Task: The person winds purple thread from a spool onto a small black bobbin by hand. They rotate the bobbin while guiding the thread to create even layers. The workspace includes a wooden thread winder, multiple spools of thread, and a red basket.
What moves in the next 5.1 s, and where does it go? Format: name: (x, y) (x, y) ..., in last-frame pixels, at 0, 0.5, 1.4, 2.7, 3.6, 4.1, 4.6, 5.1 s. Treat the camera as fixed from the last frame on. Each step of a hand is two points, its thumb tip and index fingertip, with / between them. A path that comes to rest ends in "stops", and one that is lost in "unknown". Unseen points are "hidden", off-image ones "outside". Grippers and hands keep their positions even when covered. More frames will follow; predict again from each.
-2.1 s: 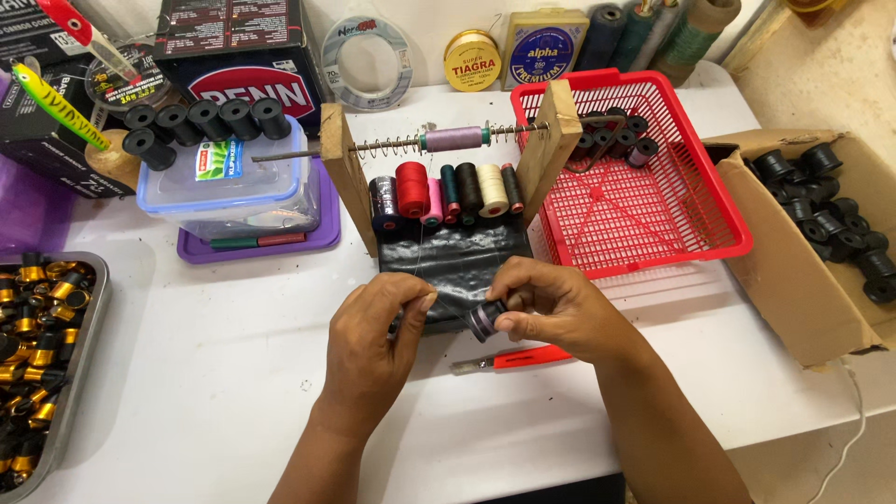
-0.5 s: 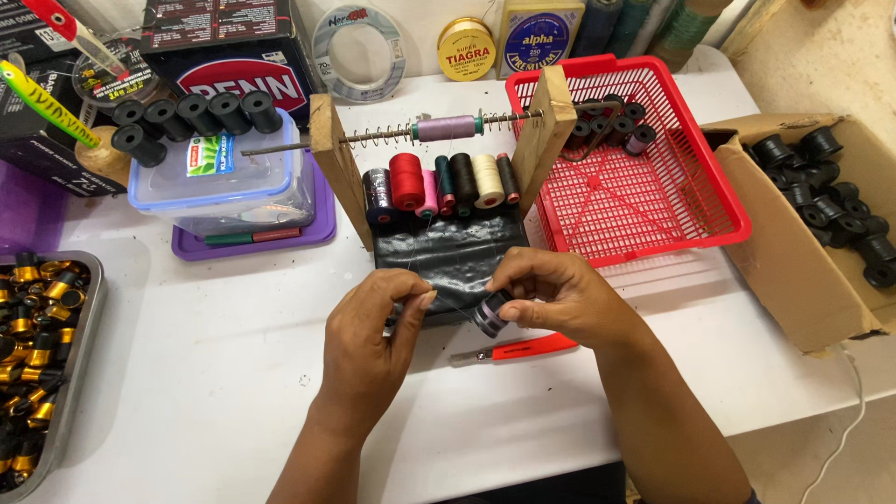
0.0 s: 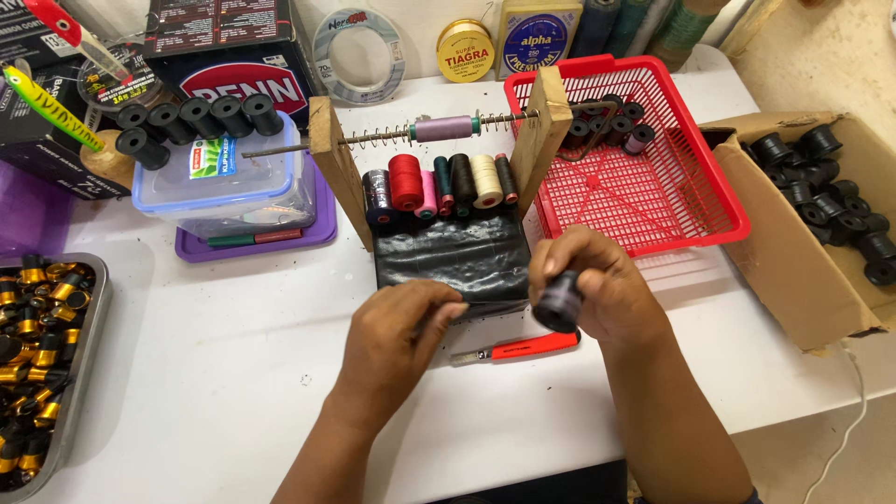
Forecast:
black bobbin with purple thread: (560, 302) (531, 241) (501, 307) (495, 308) (539, 235) (523, 238) (492, 283) (500, 307)
left hand: (462, 303)/(463, 297) (485, 328)/(485, 328) (431, 295)/(431, 298) (440, 296)/(448, 298) (488, 323)/(492, 306) (490, 326)/(488, 324) (437, 300)/(437, 303) (423, 287)/(421, 293)
right hand: (583, 282)/(550, 273) (548, 227)/(549, 228) (508, 300)/(500, 285) (496, 312)/(494, 284) (562, 223)/(552, 221) (537, 229)/(542, 226) (488, 282)/(492, 269) (506, 298)/(496, 283)

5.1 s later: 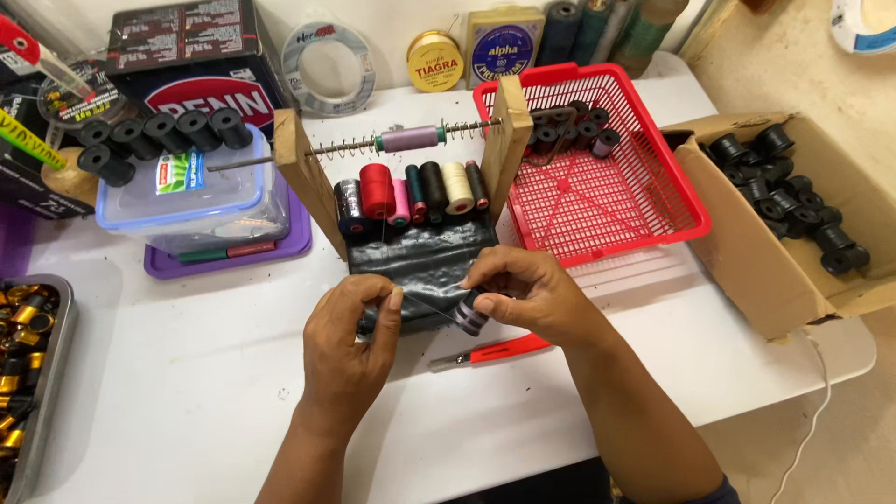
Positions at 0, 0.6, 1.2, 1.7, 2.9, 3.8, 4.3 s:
black bobbin with purple thread: (472, 312) (531, 237) (485, 253) (469, 306) (490, 312) (452, 294) (454, 295)
black bobbin with dark thread: (367, 322) hidden hidden hidden hidden (422, 299) (425, 299)
left hand: (393, 296)/(392, 302) (461, 328)/(459, 311) (442, 329)/(442, 332) (407, 311)/(408, 310) (436, 307)/(436, 306) (438, 319)/(432, 272) (444, 323)/(435, 278)
right hand: (477, 303)/(467, 289) (567, 224)/(544, 226) (491, 248)/(499, 241) (472, 307)/(467, 284) (506, 302)/(488, 283) (461, 306)/(464, 274) (462, 314)/(465, 279)

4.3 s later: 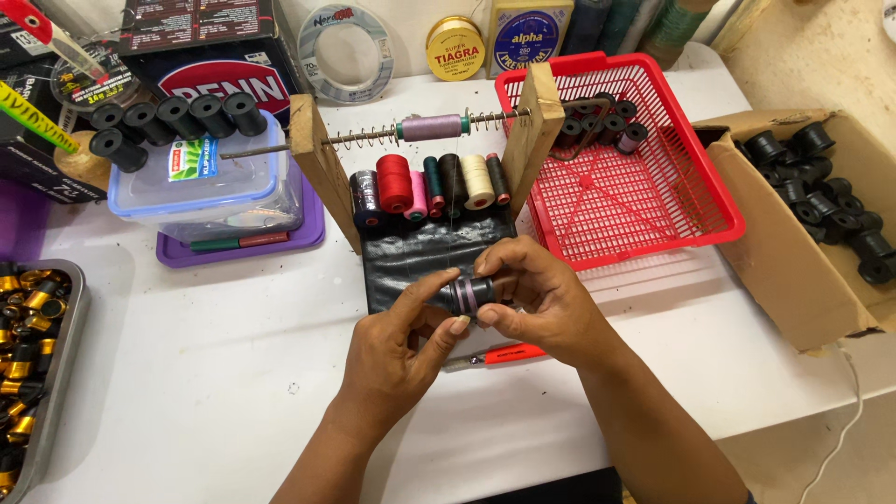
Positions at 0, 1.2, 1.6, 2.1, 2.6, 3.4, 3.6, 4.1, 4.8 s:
right hand: (481, 314)/(485, 277) (466, 320)/(459, 290) (458, 323)/(455, 286) (466, 327)/(461, 280) (467, 318)/(464, 288) (461, 318)/(455, 281) (464, 318)/(458, 283) (466, 317)/(462, 287) (460, 314)/(457, 283)

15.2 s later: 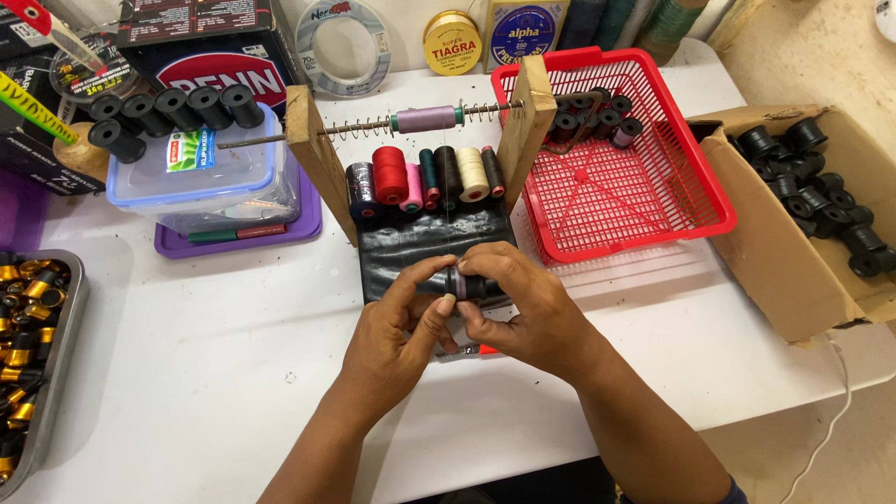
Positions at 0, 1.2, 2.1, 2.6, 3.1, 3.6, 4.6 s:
black bobbin with purple thread: (468, 286) (468, 287) (465, 285) (475, 302) (470, 303) (466, 287) (475, 305)
right hand: (458, 299)/(457, 269) (457, 301)/(451, 276) (459, 305)/(457, 268) (460, 316)/(458, 289) (454, 316)/(451, 287) (470, 309)/(469, 266) (459, 318)/(462, 292)

